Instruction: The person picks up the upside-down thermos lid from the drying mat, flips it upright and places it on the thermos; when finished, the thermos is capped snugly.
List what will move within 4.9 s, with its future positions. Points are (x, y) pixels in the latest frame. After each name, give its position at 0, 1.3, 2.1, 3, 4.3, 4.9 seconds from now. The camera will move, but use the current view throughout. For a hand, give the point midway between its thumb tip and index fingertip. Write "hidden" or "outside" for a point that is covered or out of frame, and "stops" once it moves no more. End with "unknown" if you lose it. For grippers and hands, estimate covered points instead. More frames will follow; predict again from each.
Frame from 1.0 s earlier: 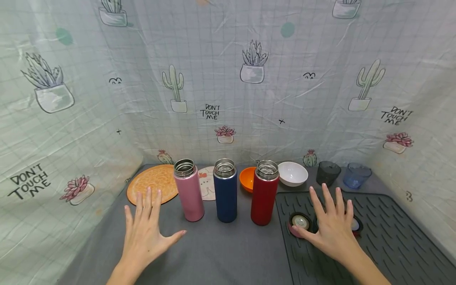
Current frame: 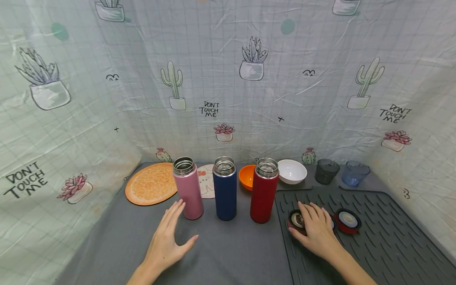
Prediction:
pink thermos lid with steel top: (298, 221) (273, 228) (231, 229) (225, 216) (228, 206) (196, 189)
left hand: (191, 220) (203, 223) (232, 229) (222, 216) (204, 194) (181, 168)
right hand: (293, 218) (266, 227) (224, 230) (229, 218) (222, 206) (191, 191)

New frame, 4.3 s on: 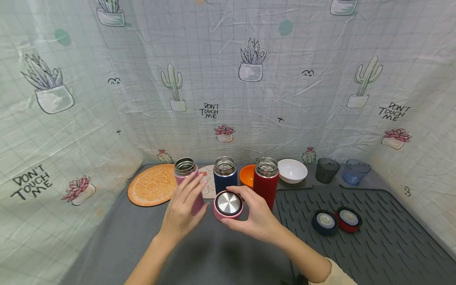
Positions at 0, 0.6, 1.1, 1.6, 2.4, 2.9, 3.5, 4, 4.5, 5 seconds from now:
pink thermos lid with steel top: (228, 205) (197, 188) (174, 179) (176, 166) (182, 163) stops
left hand: (204, 193) (182, 168) unknown
right hand: (222, 205) (191, 190) (166, 183) (168, 167) (178, 160) (179, 157) (179, 158) (183, 156) (180, 157) (179, 158)

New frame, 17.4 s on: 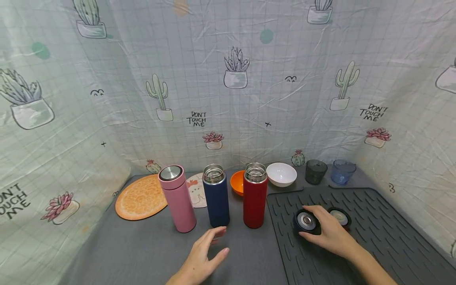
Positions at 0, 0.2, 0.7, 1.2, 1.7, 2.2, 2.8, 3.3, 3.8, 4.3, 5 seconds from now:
navy blue thermos lid: (306, 222) (299, 225) (274, 231) (245, 234) (240, 233) (233, 222) (239, 229) (241, 226) (236, 206) (218, 181) (216, 167)
left hand: (226, 238) (226, 236) (235, 234) (242, 236) (237, 234) (231, 224) (235, 230) (227, 219) (206, 190) (208, 180) (209, 179)
right hand: (300, 221) (292, 223) (266, 230) (240, 235) (235, 233) (238, 222) (237, 227) (238, 224) (232, 203) (216, 181) (213, 166)

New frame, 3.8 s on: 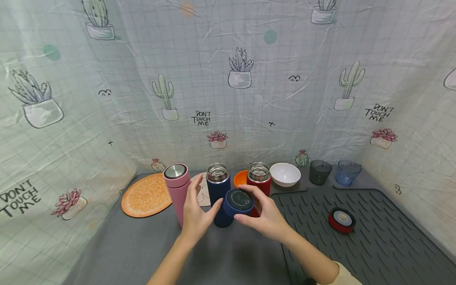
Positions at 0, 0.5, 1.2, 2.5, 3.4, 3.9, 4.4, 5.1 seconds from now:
navy blue thermos lid: (239, 203) (222, 179) (220, 166) stops
left hand: (210, 188) (212, 179) stops
right hand: (236, 202) (219, 179) (216, 165) stops

